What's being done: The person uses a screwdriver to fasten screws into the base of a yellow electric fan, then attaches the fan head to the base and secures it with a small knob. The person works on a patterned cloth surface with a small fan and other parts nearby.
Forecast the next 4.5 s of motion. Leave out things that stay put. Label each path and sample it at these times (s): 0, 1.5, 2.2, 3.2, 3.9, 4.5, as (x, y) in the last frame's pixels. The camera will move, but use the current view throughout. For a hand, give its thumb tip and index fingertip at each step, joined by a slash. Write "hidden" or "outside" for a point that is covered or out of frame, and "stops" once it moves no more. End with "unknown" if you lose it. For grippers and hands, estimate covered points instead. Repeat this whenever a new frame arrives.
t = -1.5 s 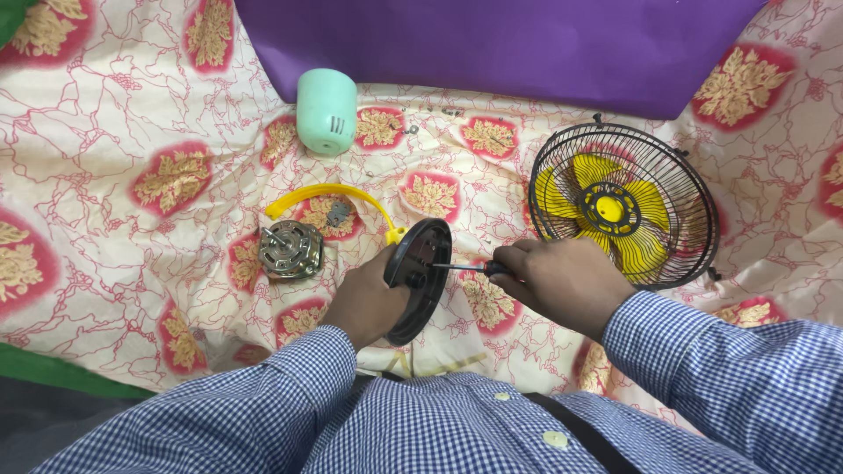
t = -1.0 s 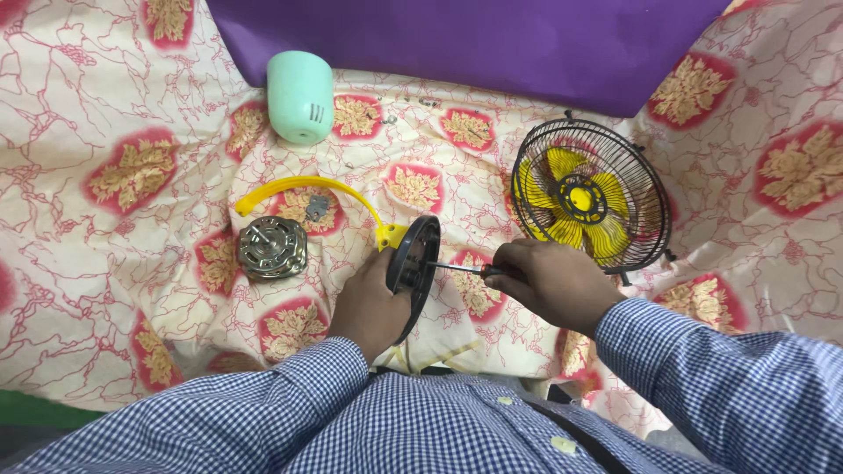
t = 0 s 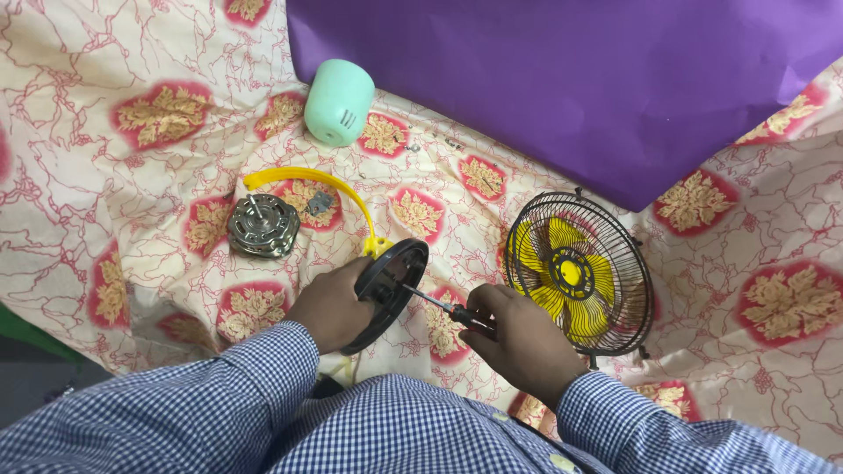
right hand: (462, 335)/(475, 315) (471, 331)/(478, 315) (470, 323)/(475, 311) (478, 335)/(487, 309) (480, 316)/(484, 320) (476, 324)/(478, 323)

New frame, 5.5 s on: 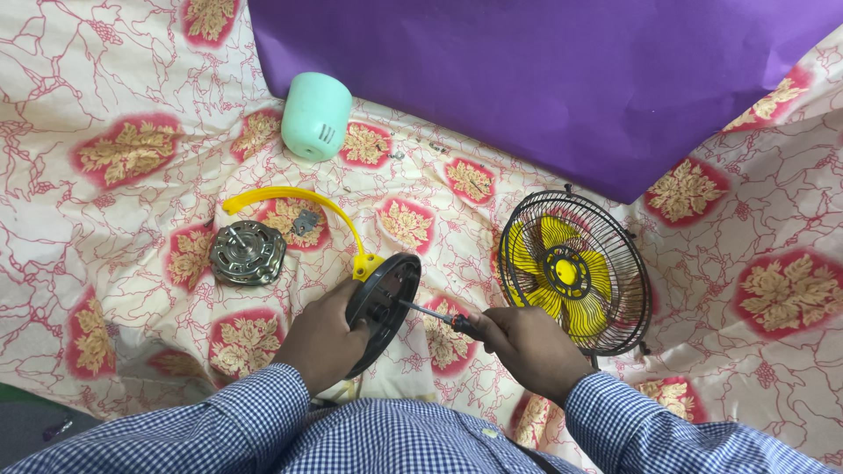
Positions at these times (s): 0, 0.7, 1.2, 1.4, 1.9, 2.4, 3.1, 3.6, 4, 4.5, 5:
right hand: (470, 328)/(482, 336) (465, 335)/(482, 317) (464, 333)/(478, 326) (470, 338)/(481, 316) (467, 340)/(483, 318) (468, 342)/(486, 318) (469, 342)/(488, 321) (466, 342)/(483, 317) (471, 321)/(485, 328) (471, 324)/(480, 322) (473, 335)/(486, 314)

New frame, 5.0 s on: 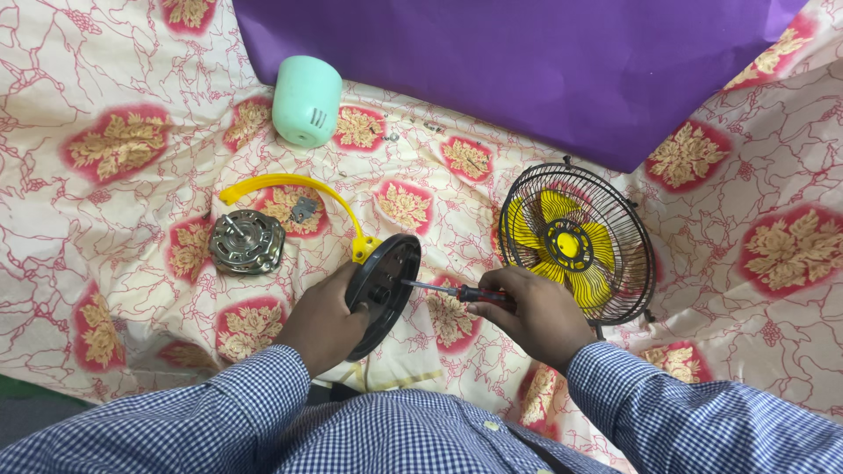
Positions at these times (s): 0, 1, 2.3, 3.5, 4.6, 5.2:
right hand: (473, 312)/(484, 291) (468, 317)/(480, 297) (474, 315)/(482, 316) (471, 307)/(477, 297) (470, 293)/(483, 287) (472, 278)/(486, 292)

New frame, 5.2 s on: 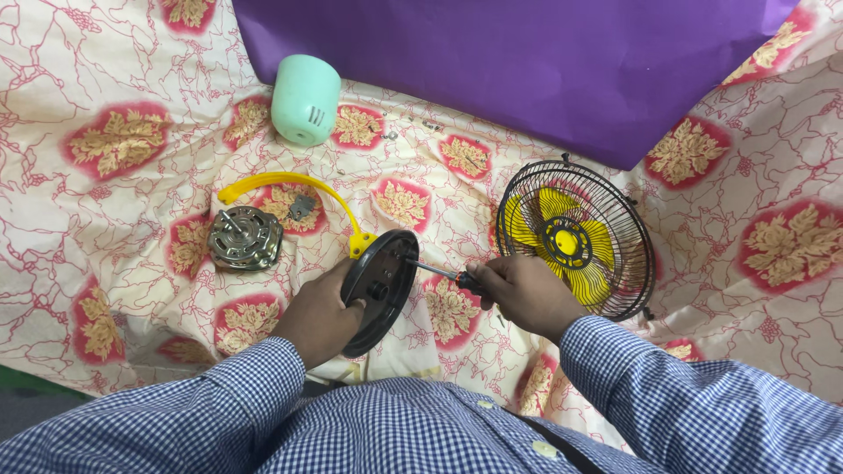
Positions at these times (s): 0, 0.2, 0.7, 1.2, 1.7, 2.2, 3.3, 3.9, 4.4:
right hand: (469, 275)/(482, 289) (463, 288)/(485, 279) (468, 291)/(484, 287) (472, 292)/(482, 291) (468, 289)/(477, 278) (476, 289)/(476, 287) (465, 289)/(476, 295) stops

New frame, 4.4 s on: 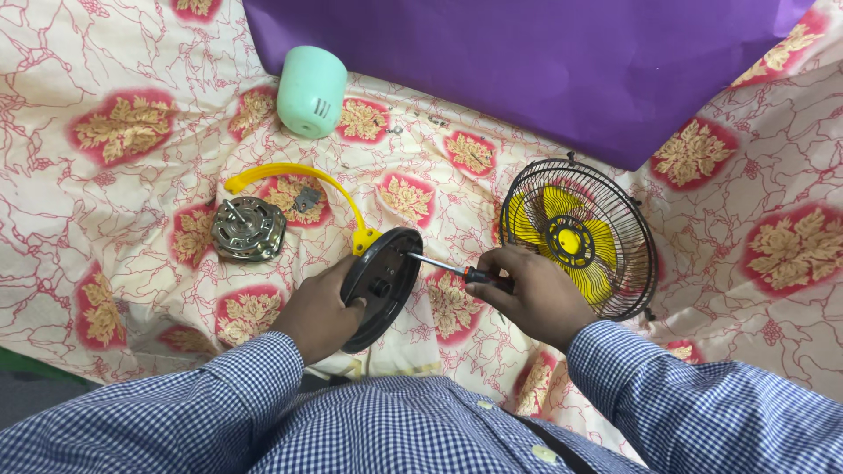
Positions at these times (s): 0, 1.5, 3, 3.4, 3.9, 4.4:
right hand: (470, 288)/(482, 280) (471, 305)/(482, 284) (482, 298)/(496, 280) (482, 305)/(500, 275) (475, 299)/(497, 281) (474, 293)/(495, 277)

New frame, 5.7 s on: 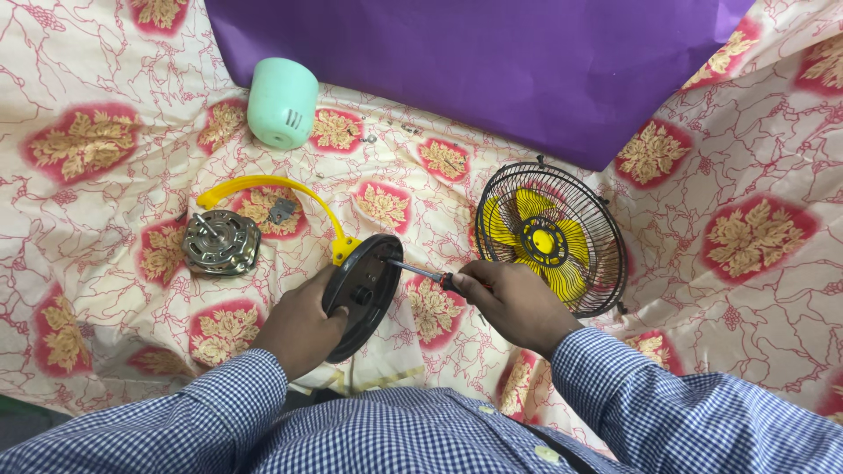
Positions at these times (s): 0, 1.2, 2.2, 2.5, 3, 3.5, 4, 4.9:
screwdriver with red and black handle: (445, 280) (443, 298) (435, 308) (438, 305) (440, 300) stops
right hand: (456, 287)/(464, 289) (448, 307)/(458, 309) (446, 314)/(443, 317) (445, 328)/(457, 309) (447, 320)/(461, 302) (449, 317)/(460, 299) stops

